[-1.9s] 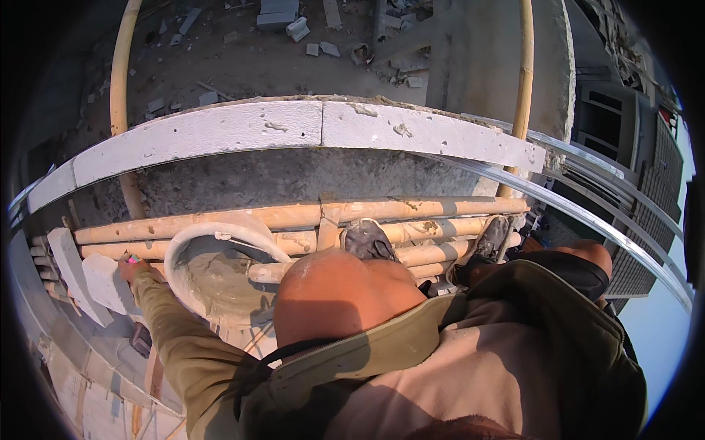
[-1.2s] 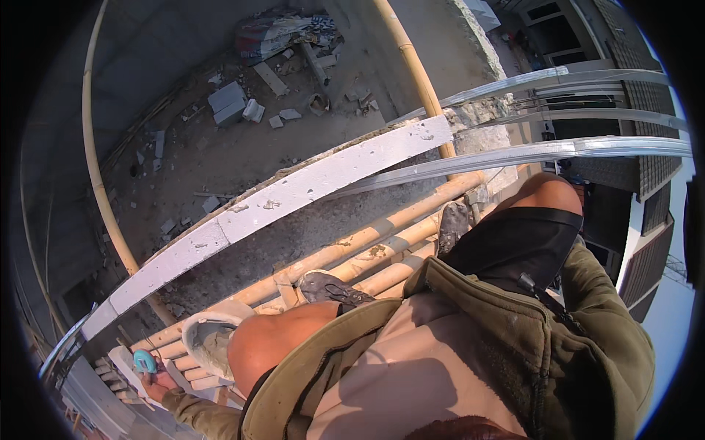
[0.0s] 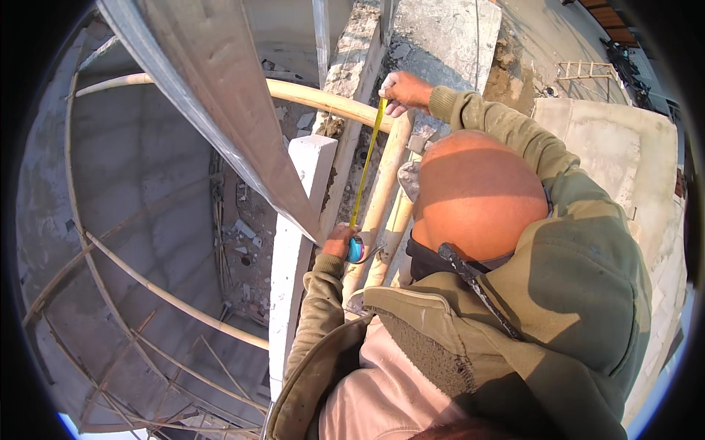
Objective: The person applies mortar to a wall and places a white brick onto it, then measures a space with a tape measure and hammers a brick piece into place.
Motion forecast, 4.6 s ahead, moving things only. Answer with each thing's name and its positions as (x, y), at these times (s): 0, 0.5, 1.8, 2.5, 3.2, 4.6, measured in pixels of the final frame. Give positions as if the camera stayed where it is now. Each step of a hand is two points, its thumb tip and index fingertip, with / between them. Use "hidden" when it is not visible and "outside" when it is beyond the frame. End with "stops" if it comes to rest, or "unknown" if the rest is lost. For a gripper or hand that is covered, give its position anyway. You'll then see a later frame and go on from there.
turquoise tape measure: (355, 250) (355, 241) (349, 229) (343, 221) (338, 214) (345, 211)
left hand: (356, 227)/(359, 231) (348, 216)/(352, 224) (336, 207)/(344, 212) (324, 207)/(326, 212) (326, 199)/(327, 202) (330, 191)/(330, 200)
right hand: (385, 91)/(388, 93) (369, 102)/(371, 105) (362, 84)/(361, 87) (352, 94)/(346, 102) (352, 82)/(352, 86) (356, 79)/(356, 83)

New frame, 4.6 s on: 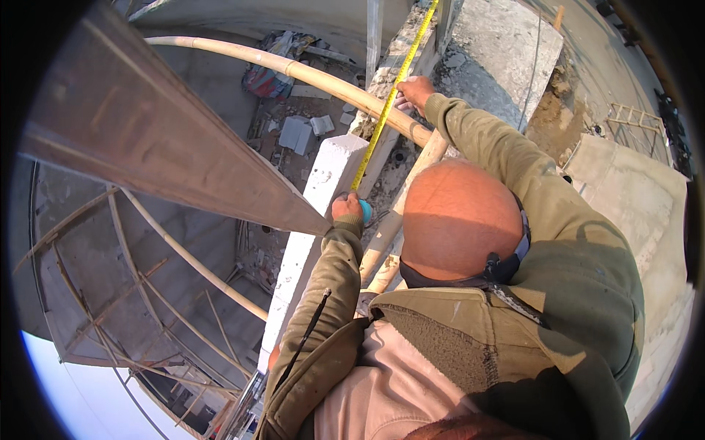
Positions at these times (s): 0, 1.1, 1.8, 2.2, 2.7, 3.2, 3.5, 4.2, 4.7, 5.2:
turquoise tape measure: (363, 212) (369, 208) (377, 213) (374, 229) (340, 278) (300, 316) (294, 312) (329, 309) outside outside
wooden-handled hatchet hammer: hidden hidden hidden hidden hidden (498, 131) (502, 132) (534, 173) (588, 292) hidden
left hand: (352, 190)/(352, 197) (355, 189)/(355, 198) (367, 190)/(372, 198) (373, 203)/(378, 212) (339, 256)/(341, 259) (314, 325)/(303, 304) (307, 324)/(296, 298) (331, 296)/(339, 294) outside/(285, 438) outside
right hand: (398, 84)/(398, 88) (400, 84)/(400, 88) (393, 112)/(394, 114) (416, 142)/(421, 143) (475, 145)/(484, 136) (488, 135)/(498, 125) (491, 132)/(502, 121) (474, 155)/(493, 142) (585, 332)/(598, 298) (237, 391)/(235, 369)

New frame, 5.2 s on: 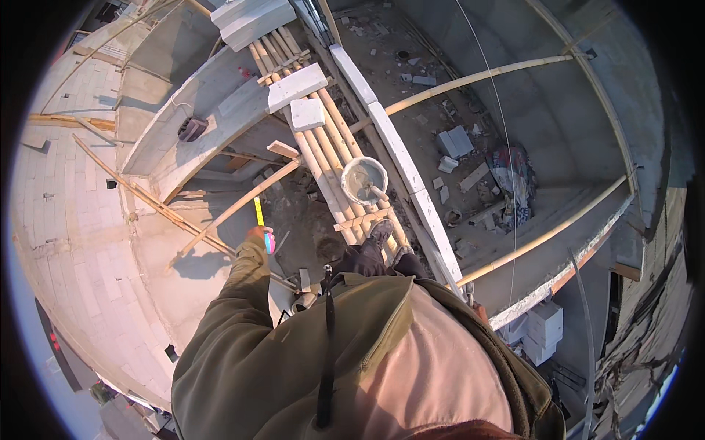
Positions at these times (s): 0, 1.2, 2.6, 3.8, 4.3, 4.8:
turquoise tape measure: (269, 242) (291, 177) (224, 117) (197, 25) (211, 31) (208, 34)
wooden-handled hatchet hammer: hidden (322, 103) (273, 3) outside stops
left hand: (268, 225)/(272, 229) (295, 169)/(295, 172) (221, 112)/(224, 116) (203, 22)/(203, 25) (215, 25)/(212, 31) (212, 29)/(211, 33)
right hand: (460, 309)/(462, 309) (323, 125)/(329, 112) (271, 7)/(280, 6) outside stops

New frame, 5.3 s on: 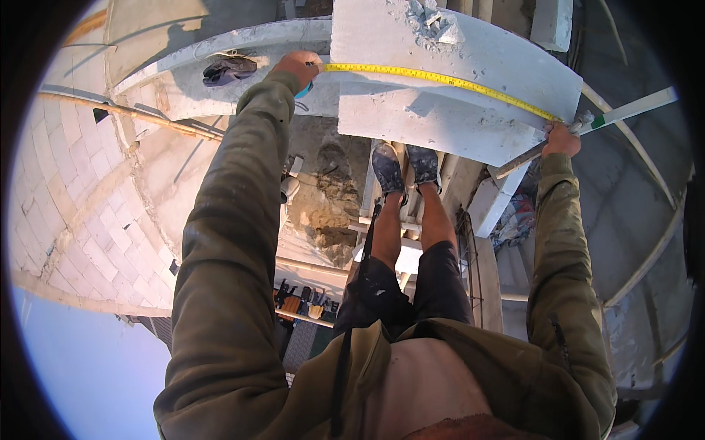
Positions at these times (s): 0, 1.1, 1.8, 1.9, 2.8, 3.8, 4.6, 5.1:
turquoise tape measure: (305, 88) (285, 132) hidden hidden (431, 110) stops
wooden-handled hatchet hammer: (540, 150) (561, 174) (576, 178) (559, 182) (572, 134) (575, 62) (609, 32) hidden
large white brick: (454, 57) (454, 57) (454, 57) (454, 57) (460, 60) (428, 76) (419, 32) (420, 31)
left hand: (323, 68)/(319, 67) (290, 109)/(290, 113) (371, 203)/(360, 171) (399, 176)/(399, 146) (343, 58)/(326, 56) (423, 108)/(443, 56) (400, 56)/outside (404, 54)/outside
right hand: (555, 118)/(558, 121) (569, 155)/(569, 151) (576, 182)/(560, 173) (556, 188)/(542, 184) (564, 118)/(568, 124) (554, 59)/(570, 64) (597, 64)/(604, 75) unknown

